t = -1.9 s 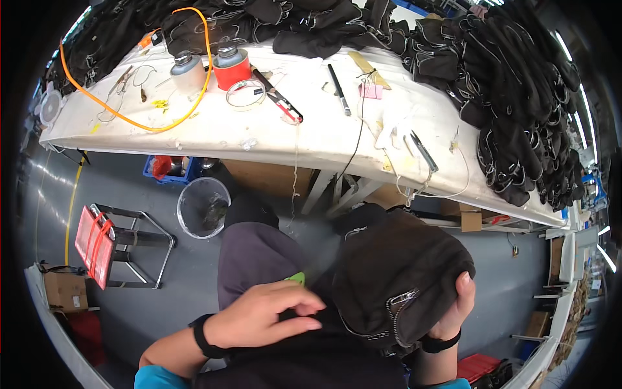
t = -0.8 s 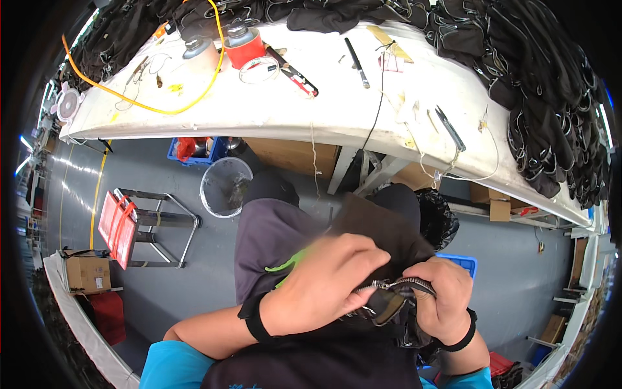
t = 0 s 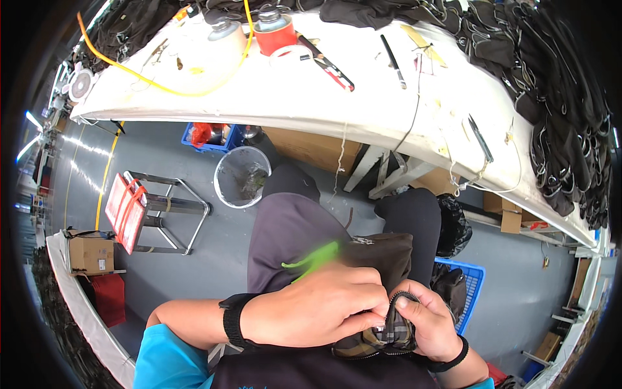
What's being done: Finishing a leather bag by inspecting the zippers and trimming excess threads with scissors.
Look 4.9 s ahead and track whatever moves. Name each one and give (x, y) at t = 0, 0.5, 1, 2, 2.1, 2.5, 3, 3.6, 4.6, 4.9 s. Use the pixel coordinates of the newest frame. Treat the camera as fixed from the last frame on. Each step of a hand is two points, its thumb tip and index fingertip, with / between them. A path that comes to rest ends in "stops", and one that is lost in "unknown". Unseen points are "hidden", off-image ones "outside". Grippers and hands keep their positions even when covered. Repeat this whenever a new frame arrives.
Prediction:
dark brown zippered bag: (377, 287) (375, 285) (376, 283) (391, 279) (386, 277) (371, 280) (367, 279) (390, 280) (427, 279) (398, 308)
left hand: (378, 324)/(377, 316) (364, 319)/(365, 307) (362, 336)/(370, 323) (365, 324)/(364, 318) (363, 320)/(362, 315) (338, 259)/(339, 265) (284, 113)/(279, 110) (339, 305)/(361, 262) (413, 301)/(416, 284) (382, 295)/(388, 290)
right hand: (398, 299)/(388, 303) (394, 292)/(384, 299) (379, 321)/(375, 322) (381, 313)/(371, 319) (386, 308)/(374, 313) (391, 300)/(382, 304) (396, 292)/(391, 299) (462, 285)/(445, 291) (442, 299)/(445, 275) (413, 305)/(402, 288)

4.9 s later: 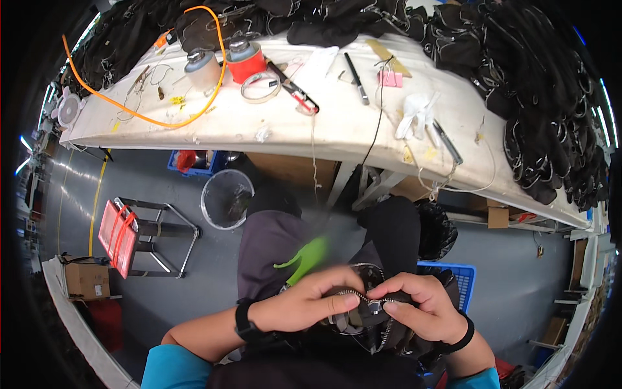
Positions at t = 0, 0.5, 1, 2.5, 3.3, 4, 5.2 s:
dark brown zippered bag: (371, 311) (360, 313) (360, 311) (339, 276) (341, 251) (336, 289) (338, 319)
left hand: (355, 300)/(362, 296) (348, 313)/(351, 308) (342, 307)/(342, 305) (325, 277)/(318, 252) (286, 264)/(296, 258) (289, 262)/(283, 249) (343, 346)/(340, 329)
right hand: (386, 307)/(372, 292) (368, 312)/(361, 299) (363, 301)/(356, 291) (361, 322)/(392, 273) (412, 253)/(407, 240) (416, 264)/(391, 263) (359, 305)/(354, 316)

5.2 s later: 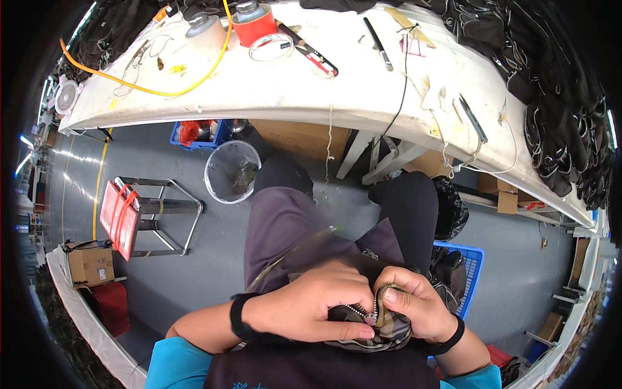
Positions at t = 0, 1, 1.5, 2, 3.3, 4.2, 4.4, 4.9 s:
dark brown zippered bag: (362, 306) (382, 300) (350, 291) (407, 248) (410, 275) (396, 298) (401, 291) (391, 307)
left hand: (366, 337)/(363, 318) (369, 291)/(365, 290) (272, 105)/(265, 105) (301, 245)/(303, 214) (386, 260)/(382, 257) (373, 305)/(372, 297) (401, 318)/(407, 268) (372, 280)/(383, 259)
right hand: (385, 291)/(378, 303) (393, 262)/(376, 267) (400, 247)/(393, 265) (483, 220)/(456, 216) (424, 270)/(447, 239) (407, 286)/(413, 264) (406, 281)/(419, 271) (407, 338)/(405, 320)

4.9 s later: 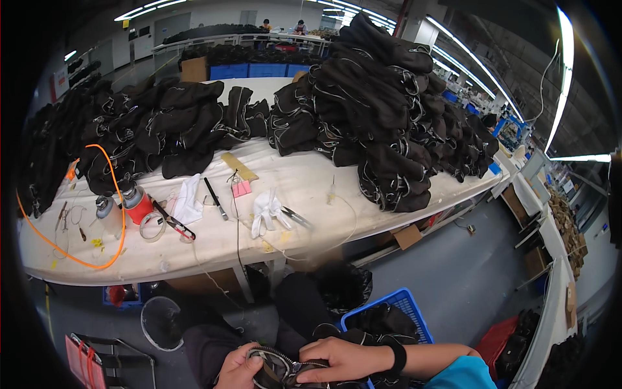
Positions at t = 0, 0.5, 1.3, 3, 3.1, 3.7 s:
dark brown zippered bag: (287, 370) (297, 374) (296, 374) (303, 361) (304, 360) (310, 353)
left hand: (263, 358)/(269, 344) (277, 361)/(270, 340) (282, 362)/(279, 358) (284, 369)/(283, 351) (282, 368)/(281, 350) (299, 386)/(305, 383)
right hand: (304, 383)/(302, 374) (299, 375)/(297, 369) (292, 376)/(293, 368) (326, 360)/(327, 346) (328, 362)/(328, 347) (333, 342)/(343, 332)

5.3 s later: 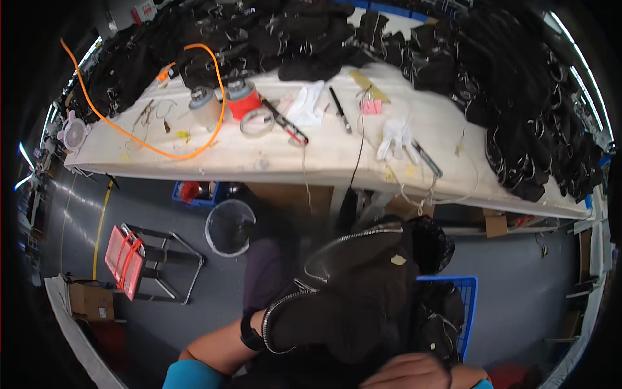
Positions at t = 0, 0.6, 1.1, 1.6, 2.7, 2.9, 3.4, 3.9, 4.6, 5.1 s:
dark brown zippered bag: (345, 297) (324, 331) (332, 328) (328, 327) (316, 327) (308, 327) (291, 299) (300, 297) (264, 287) (268, 293)
left hand: (390, 288)/(405, 270) (347, 355)/(366, 349) (332, 365)/(351, 364) (338, 363)/(358, 363) (325, 381)/(341, 371) (320, 341)/(330, 326) (324, 304)/(342, 274) (312, 306)/(324, 273) (299, 297)/(308, 264) (298, 293)/(315, 254)
right hand: (365, 378)/(366, 367) (344, 329)/(353, 332) (378, 377)/(370, 370) (372, 369)/(379, 361) (321, 325)/(342, 325) (331, 295)/(338, 291) (334, 272)/(331, 273) (340, 262)/(326, 272) (320, 293)/(332, 285) (324, 310)/(335, 298)

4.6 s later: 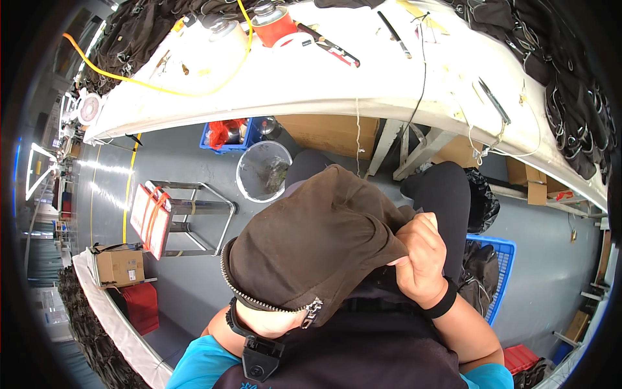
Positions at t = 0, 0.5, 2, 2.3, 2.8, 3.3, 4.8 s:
dark brown zippered bag: (311, 248) (316, 257) (382, 240) (424, 236) (423, 248) (422, 202) (364, 305)
left hand: (358, 265)/(375, 220) (359, 261)/(386, 208) (283, 212)/(301, 200) (376, 333)/(406, 247) (415, 251)/(417, 219) (419, 278)/(434, 267) (361, 338)/(383, 324)
right hand: (381, 257)/(394, 246) (383, 280)/(397, 265) (493, 225)/(468, 216) (491, 244)/(456, 227) (409, 316)/(462, 277) (430, 247)/(441, 232) (386, 303)/(393, 302)

